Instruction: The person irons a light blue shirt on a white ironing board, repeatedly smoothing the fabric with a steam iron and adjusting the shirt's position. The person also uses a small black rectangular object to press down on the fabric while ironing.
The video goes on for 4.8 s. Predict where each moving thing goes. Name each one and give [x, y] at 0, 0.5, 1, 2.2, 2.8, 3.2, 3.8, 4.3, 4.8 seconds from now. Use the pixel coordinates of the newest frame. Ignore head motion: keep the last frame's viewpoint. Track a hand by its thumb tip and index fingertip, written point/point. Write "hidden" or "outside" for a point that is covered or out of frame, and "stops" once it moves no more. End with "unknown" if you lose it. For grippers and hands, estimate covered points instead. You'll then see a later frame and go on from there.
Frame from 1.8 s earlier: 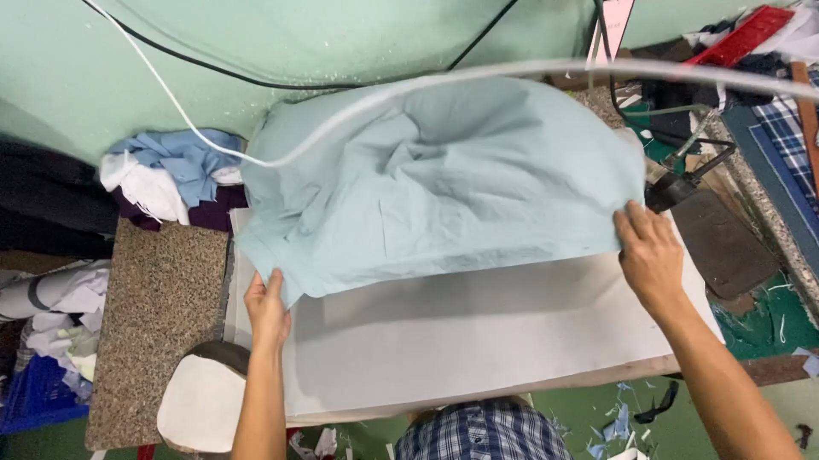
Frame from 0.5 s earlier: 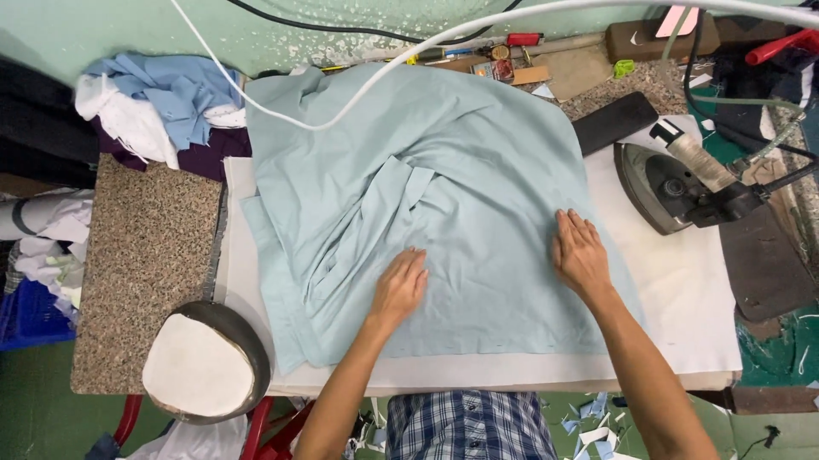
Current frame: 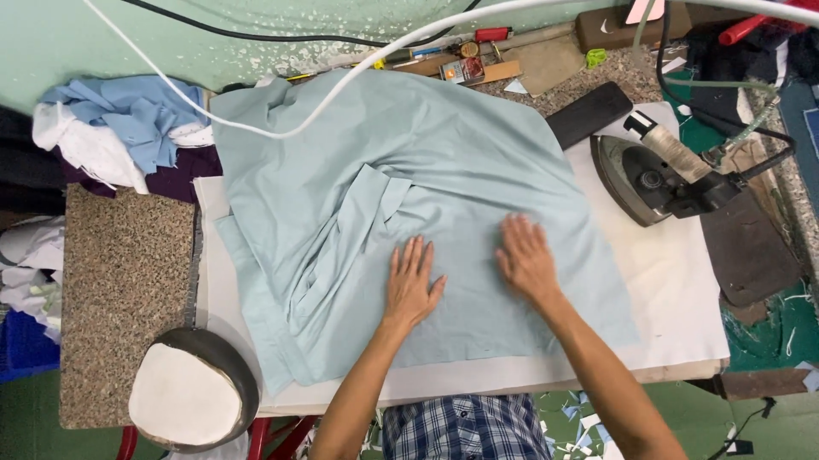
steam iron: [655, 176] [655, 176] [657, 175] [404, 345] [404, 347] [399, 349] [356, 377] [346, 391] [358, 390]
round white-topped pressing pad: [192, 390] [192, 390] [192, 390] [192, 382] [175, 378] stops
left hand: [446, 277]/[432, 245] [471, 274]/[453, 237] [623, 383]/[636, 349] [290, 383]/[245, 395] [325, 379]/[304, 360] [316, 379]/[297, 358] [300, 387]/[287, 363] stops
right hand: [497, 250]/[501, 222] [657, 209]/[691, 181] [647, 151]/[663, 145] [371, 377]/[383, 347] [372, 378]/[375, 349] [368, 382]/[382, 355] [313, 382]/[341, 366] [309, 387]/[339, 380] [313, 404]/[336, 390]

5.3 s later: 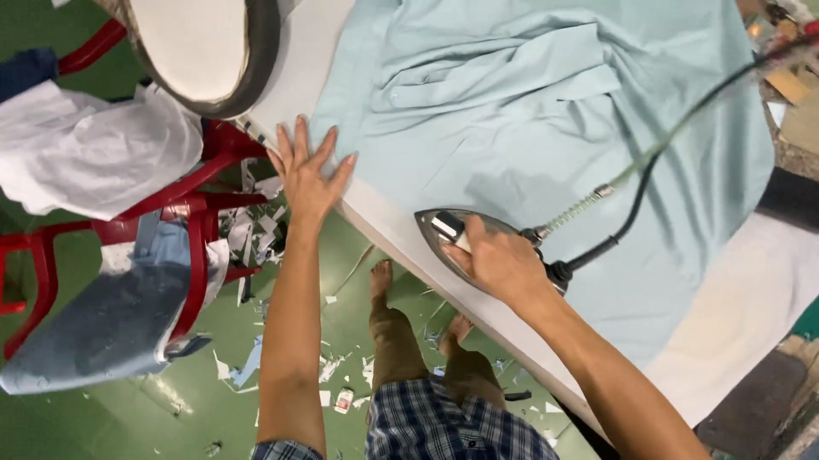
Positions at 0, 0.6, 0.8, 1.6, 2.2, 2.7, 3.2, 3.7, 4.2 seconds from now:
steam iron: [486, 252] [425, 199] [432, 204] [568, 302] [540, 285] [553, 281] [597, 329] stops
black rectangular pressing block: [790, 199] [790, 199] [790, 199] [790, 199] [790, 199] [790, 199] [790, 199] [781, 195] outside
left hand: [351, 157]/[335, 132] [347, 153]/[331, 129] [350, 151]/[335, 128] [353, 151]/[337, 126] [351, 152]/[335, 127] [350, 151]/[337, 127] [353, 153]/[342, 128] [494, 256]/[477, 209] [485, 251]/[461, 209]
right hand: [446, 251]/[474, 239] [388, 197]/[418, 184] [395, 204]/[425, 193] [530, 302]/[549, 298] [500, 287]/[524, 275] [513, 291]/[535, 273] [556, 333]/[578, 317] [801, 235]/outside outside

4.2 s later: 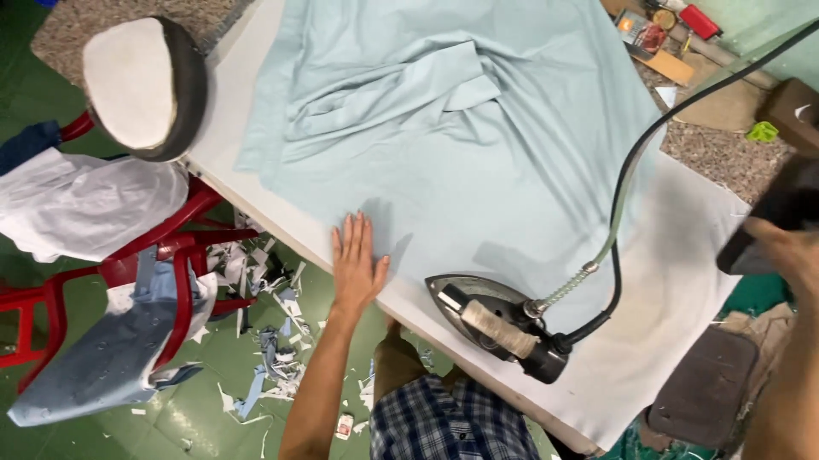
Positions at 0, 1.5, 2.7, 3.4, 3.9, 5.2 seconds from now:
steam iron: [496, 325] [425, 274] [562, 377] [445, 235] [455, 203] [668, 335]
black rectangular pressing block: [774, 220] [311, 197] [354, 242] [315, 189] [358, 176] [498, 289]
left hand: [388, 253]/[366, 217] [347, 220]/[345, 192] outside/[566, 444] [341, 224]/[359, 191] [378, 208]/[384, 172] [489, 319]/[524, 308]
right hand: [749, 217]/[774, 227] [386, 283]/[397, 257] [519, 379]/[542, 369] [413, 219]/[440, 227] [430, 179]/[451, 194] [709, 310]/[721, 326]

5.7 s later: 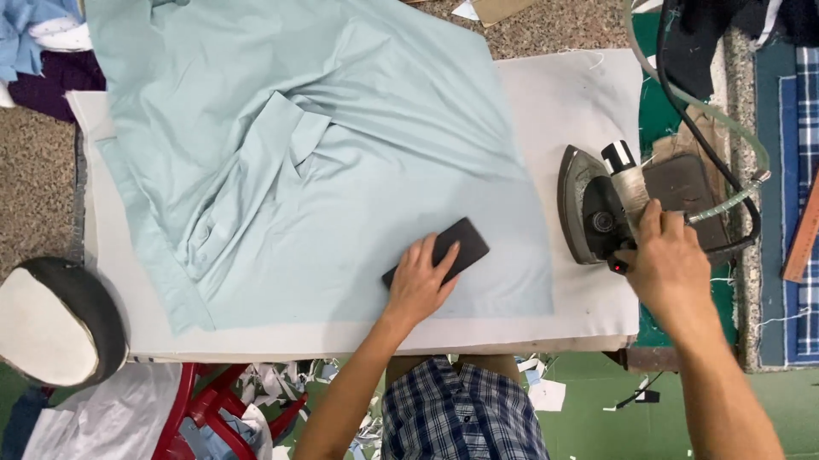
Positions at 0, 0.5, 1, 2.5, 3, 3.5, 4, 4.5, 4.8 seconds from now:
steam iron: [612, 208] [496, 253] [399, 309] [529, 317] [547, 305] [563, 317] [614, 213] [596, 168] [586, 181]
black rectangular pressing block: [436, 257] [319, 284] [297, 287] [297, 287] [298, 276] [368, 288] [527, 293] [479, 282] [329, 287]
left hand: [456, 274]/[456, 243] [343, 289]/[320, 267] [525, 358]/[515, 348] [518, 344]/[508, 332] [334, 287]/[289, 269] [384, 313]/[386, 279] [542, 320]/[549, 280] [491, 307]/[496, 269] [343, 304]/[333, 274]
right hand: [640, 260]/[658, 200] [477, 268]/[475, 227] [369, 343]/[378, 312] [496, 330]/[508, 307] [515, 330]/[533, 308] [530, 326]/[553, 316] [603, 177]/[637, 182] [619, 195]/[630, 160] [511, 219]/[534, 181]

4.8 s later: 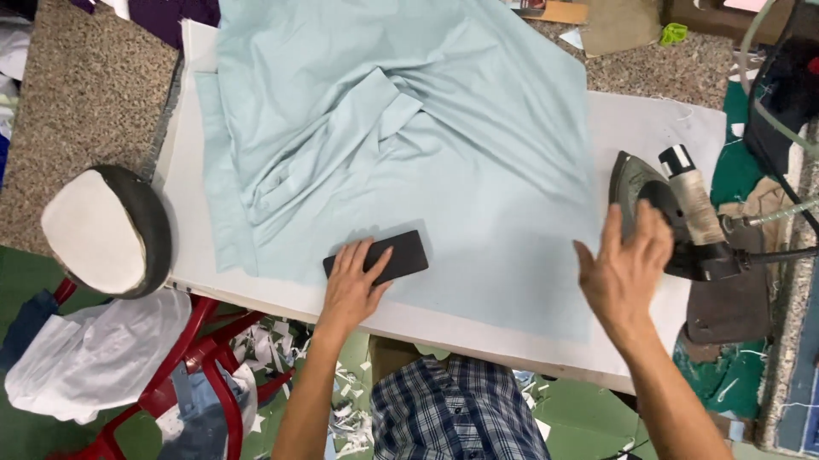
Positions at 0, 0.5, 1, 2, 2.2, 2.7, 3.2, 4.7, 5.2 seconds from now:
steam iron: [665, 215] [665, 215] [669, 210] [532, 277] [537, 274] [573, 279] [599, 278] [616, 262] [630, 224]
black rectangular pressing block: [376, 261] [369, 261] [405, 224] [405, 224] [405, 224] [405, 224] [405, 224] [536, 295] [551, 293]
left hand: [390, 279]/[391, 248] [375, 282]/[379, 252] [519, 281]/[495, 243] [620, 343]/[588, 324] [619, 344]/[590, 322] [623, 355]/[601, 331] [614, 356]/[599, 331] [534, 321]/[559, 302] [544, 309]/[574, 295]
right hand: [577, 238]/[617, 205] [536, 275]/[547, 258] [673, 198]/[684, 177] [516, 302]/[521, 276] [518, 299]/[534, 280] [560, 310]/[578, 290] [587, 314]/[608, 294] [633, 243]/[667, 236] [643, 180]/[697, 163]

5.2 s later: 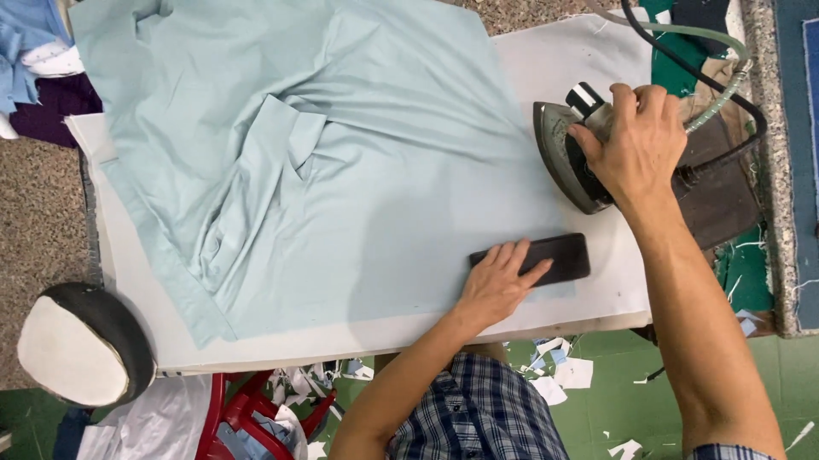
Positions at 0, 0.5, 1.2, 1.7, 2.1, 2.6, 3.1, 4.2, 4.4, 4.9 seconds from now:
light blue shirt: [314, 160] [314, 160] [314, 160] [314, 160] [314, 160] [314, 160] [314, 160] [301, 134] [317, 136] [319, 145]
steam iron: [595, 156] [623, 132] stops
black rectangular pressing block: [530, 263] [226, 337] [64, 397] [100, 276] [116, 269] stops
round white-topped pressing pad: [84, 345] [84, 345] [84, 345] [84, 345] [86, 348] [68, 336] [161, 404] [264, 349] [301, 326] [313, 340]
left hand: [525, 283]/[549, 260] [267, 347]/[245, 321] [129, 387]/[78, 387] [131, 267]/[95, 262] [58, 400]/[43, 424] [43, 388]/[42, 405] outside outside/[10, 231] [168, 327]/[172, 301] [213, 347]/[215, 329]
right hand: [573, 127]/[619, 94] [429, 301]/[440, 288] [152, 306]/[151, 283] [257, 356]/[256, 337] [311, 360]/[311, 339] [316, 365]/[316, 356] [289, 388]/[302, 323] [273, 355]/[301, 314] [326, 322]/[346, 302] [369, 265]/[371, 265]

